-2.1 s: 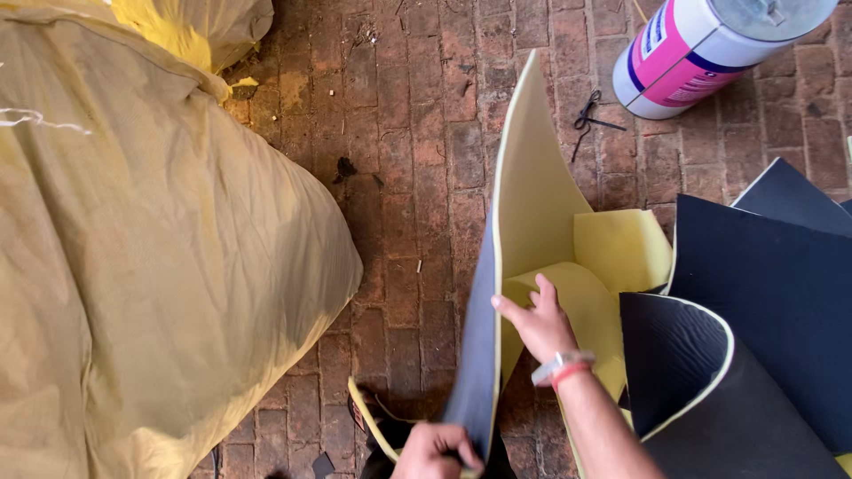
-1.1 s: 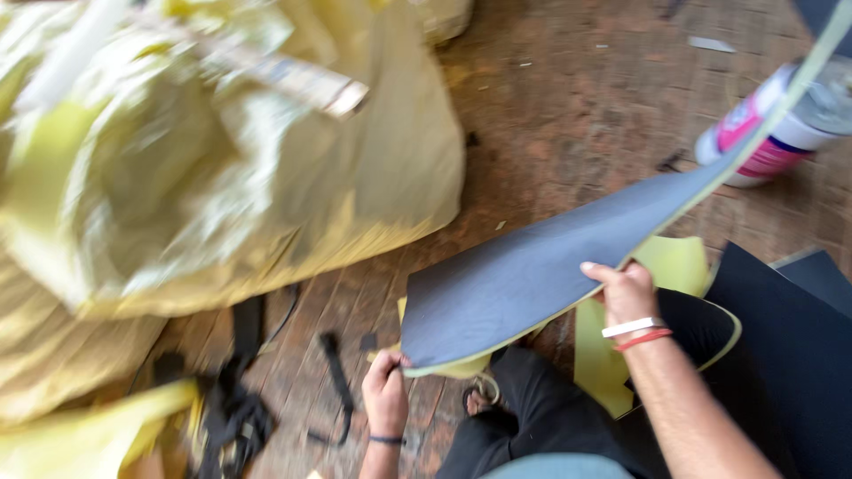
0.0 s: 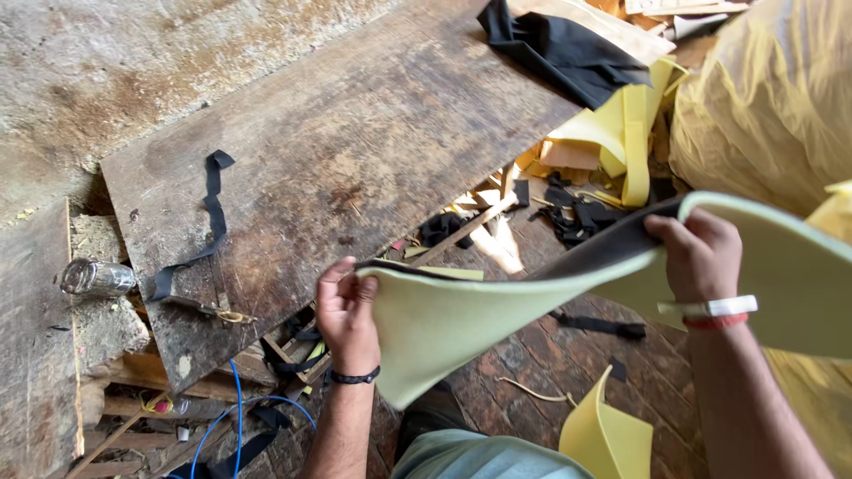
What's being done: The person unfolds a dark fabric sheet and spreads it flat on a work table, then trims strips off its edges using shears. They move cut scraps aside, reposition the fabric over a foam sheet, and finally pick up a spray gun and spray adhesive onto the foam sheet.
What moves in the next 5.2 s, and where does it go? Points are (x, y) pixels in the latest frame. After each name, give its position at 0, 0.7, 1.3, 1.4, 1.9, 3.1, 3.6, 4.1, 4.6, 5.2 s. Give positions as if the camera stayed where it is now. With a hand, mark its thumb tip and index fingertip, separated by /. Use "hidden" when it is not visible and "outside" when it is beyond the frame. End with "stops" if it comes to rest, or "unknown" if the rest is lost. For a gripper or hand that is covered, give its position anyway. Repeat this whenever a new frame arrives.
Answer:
large pale yellow foam sheet with dark backing: (546, 293) (412, 136) (400, 145) (402, 143) (384, 136) (395, 167) (388, 178) (399, 154) (405, 145) (406, 150)
left hand: (372, 280)/(354, 261) (319, 244)/(306, 245) (272, 202)/(270, 204) (272, 209)/(270, 211) (311, 274)/(291, 275) (365, 277)/(369, 282) (404, 297)/(404, 288) (433, 251)/(422, 229) (410, 239)/(410, 235) (411, 253)/(407, 245)
right hand: (654, 221)/(650, 224) outside (422, 193)/(431, 180) (428, 203)/(435, 188) (422, 208)/(427, 181) (425, 241)/(430, 222) (433, 273)/(441, 267) (492, 228)/(491, 232) (501, 169)/(501, 177) (501, 177)/(504, 183)

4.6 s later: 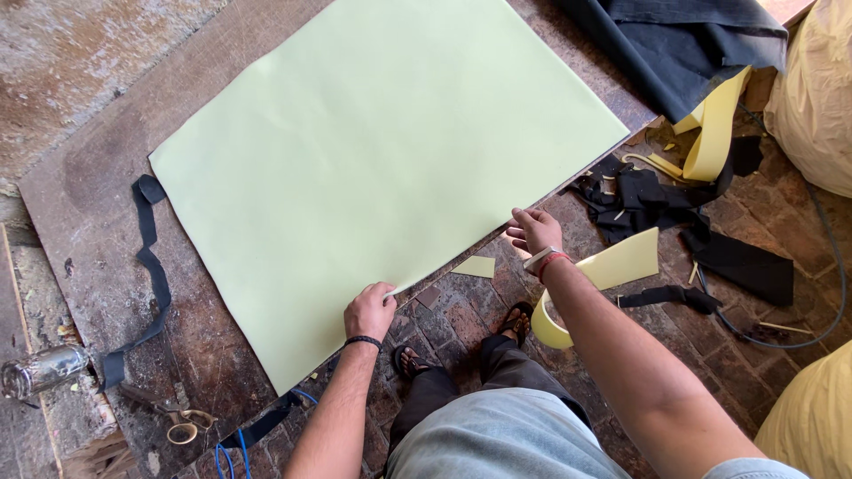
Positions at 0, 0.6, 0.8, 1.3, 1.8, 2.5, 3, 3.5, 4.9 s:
large pale yellow foam sheet with dark backing: (379, 160) (381, 163) (383, 167) (382, 169) (378, 162) (375, 163) (368, 164) (360, 173) (360, 157)
left hand: (389, 298)/(390, 289) (392, 308)/(388, 295) (399, 310)/(384, 282) (411, 295)/(402, 289) (416, 303)/(402, 282) (420, 297)/(401, 287) (452, 201)/(434, 170) (462, 194)/(437, 171) (383, 360)/(369, 361)
right hand: (513, 208)/(515, 209) (514, 208)/(518, 217) (523, 220)/(521, 226) (594, 274)/(587, 274) (670, 305)/(665, 306) (568, 205)/(563, 206) (567, 157)/(564, 160) (571, 102)/(569, 103) (431, 224)/(422, 212)

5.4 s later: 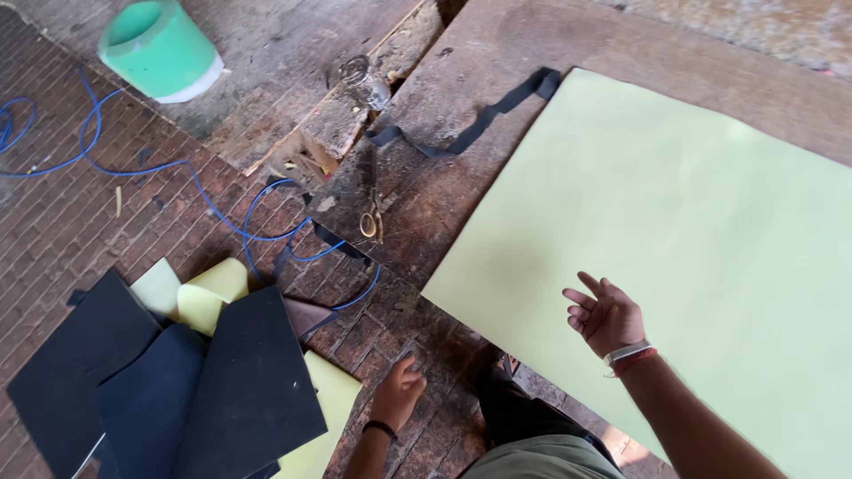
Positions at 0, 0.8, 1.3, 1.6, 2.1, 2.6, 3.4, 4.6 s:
brass-handled shears: (371, 204) (377, 191) (426, 168) (434, 171) stops
long black fabric strip: (475, 128) (475, 128) (475, 128) (501, 135) (518, 133) (438, 100) (381, 61) (381, 61)
glue-crusted metal spray gun: (365, 84) (365, 84) (365, 84) (365, 84) (365, 84) (365, 84) (379, 98) (368, 112)
left hand: (422, 384)/(414, 363) (390, 235)/(376, 208) (433, 207)/(435, 181) (461, 197)/(479, 151) (484, 164)/(501, 144) (414, 101)/(397, 63) (388, 124)/(380, 74) (379, 134)/(356, 73)
right hand: (599, 283)/(576, 278) (475, 258)/(520, 222) (471, 272)/(526, 245) (463, 266)/(521, 245) (460, 264)/(518, 243) (466, 261)/(524, 240) (470, 255)/(529, 232) (473, 278)/(532, 258)

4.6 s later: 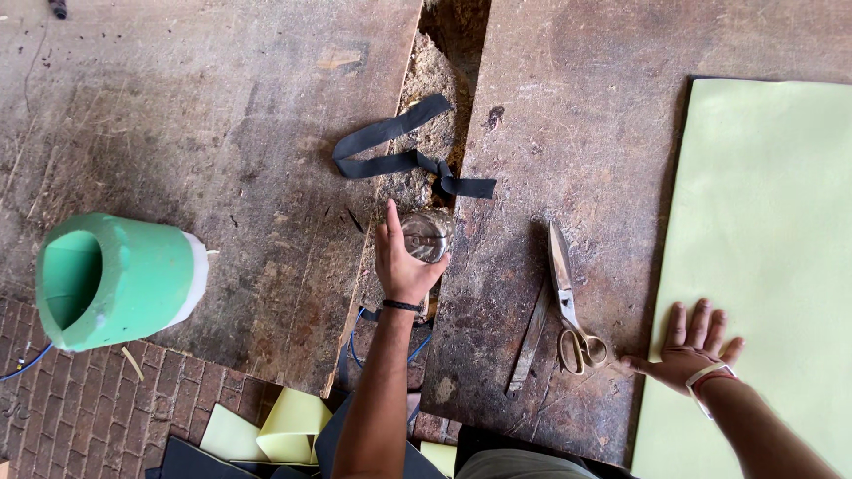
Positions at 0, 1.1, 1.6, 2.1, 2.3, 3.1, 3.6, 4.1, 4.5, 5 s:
glue-crusted metal spray gun: (425, 239) (362, 238) outside outside outside outside outside outside outside outside
blue air hose: (357, 353) (357, 353) (357, 353) (357, 353) (357, 353) (357, 353) outside outside (686, 467) (722, 454)
left hand: (445, 253)/(386, 198) (385, 255)/(257, 188) (666, 457)/(539, 323) outside outside (692, 438)/(677, 383) outside outside outside outside
right hand: (623, 360)/(680, 306) (633, 363)/(691, 310) (643, 411)/(664, 346) outside outside outside outside outside outside outside

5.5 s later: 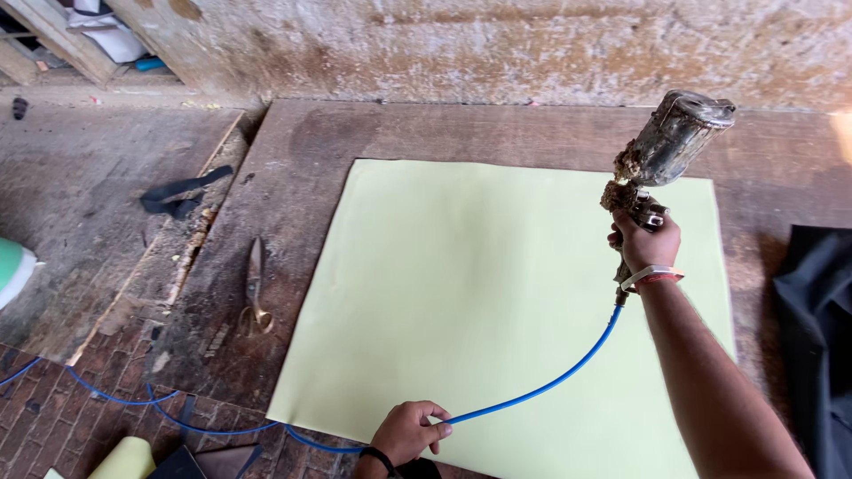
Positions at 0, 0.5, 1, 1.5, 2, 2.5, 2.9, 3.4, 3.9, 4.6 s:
glue-crusted metal spray gun: (662, 157) (851, 182) outside outside outside (430, 383) (410, 287) (450, 238) (521, 373) (519, 378)
blue air hose: (473, 414) (560, 423) (548, 475) outside outside outside outside (359, 442) (366, 470) (352, 456)
left hand: (446, 429)/(444, 424) (537, 443)/(528, 434) outside/(536, 466) outside outside outside outside (306, 456)/(302, 433) (318, 474)/(322, 447) (295, 474)/(297, 449)
right hand: (616, 210)/(623, 209) (776, 236)/(782, 230) (833, 357)/(845, 345) outside outside (423, 467)/(432, 434) (394, 363)/(410, 330) (423, 310)/(438, 281) (479, 436)/(503, 415) (452, 428)/(487, 396)

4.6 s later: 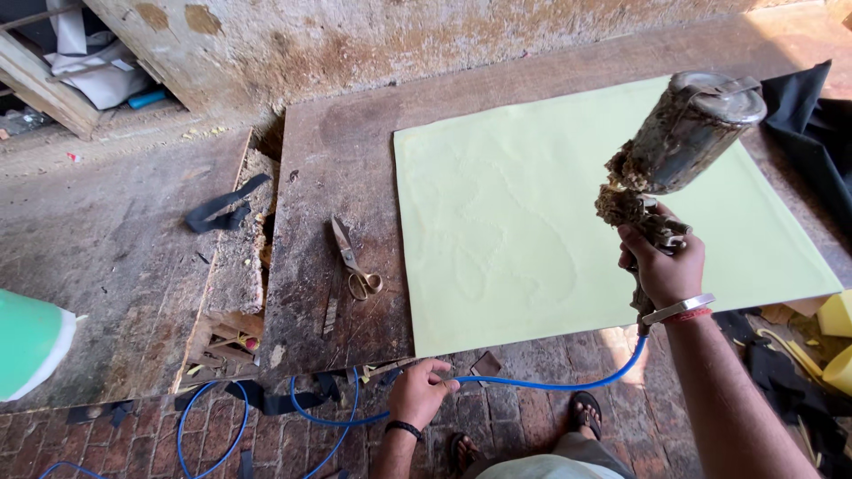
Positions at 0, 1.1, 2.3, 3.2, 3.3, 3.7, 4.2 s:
glue-crusted metal spray gun: (672, 157) (765, 104) outside outside outside outside outside
blue air hose: (479, 379) (576, 344) (616, 345) (639, 360) (638, 354) (651, 366) (651, 411)
left hand: (457, 385)/(446, 369) (557, 355)/(540, 347) (594, 356)/(572, 349) (619, 363)/(591, 355) (615, 359)/(588, 352) (630, 366)/(609, 353) (633, 406)/(612, 380)
right hand: (626, 228)/(639, 199) (725, 173)/(730, 153) (808, 157)/(818, 137) (846, 206)/outside (849, 176)/outside outside outside

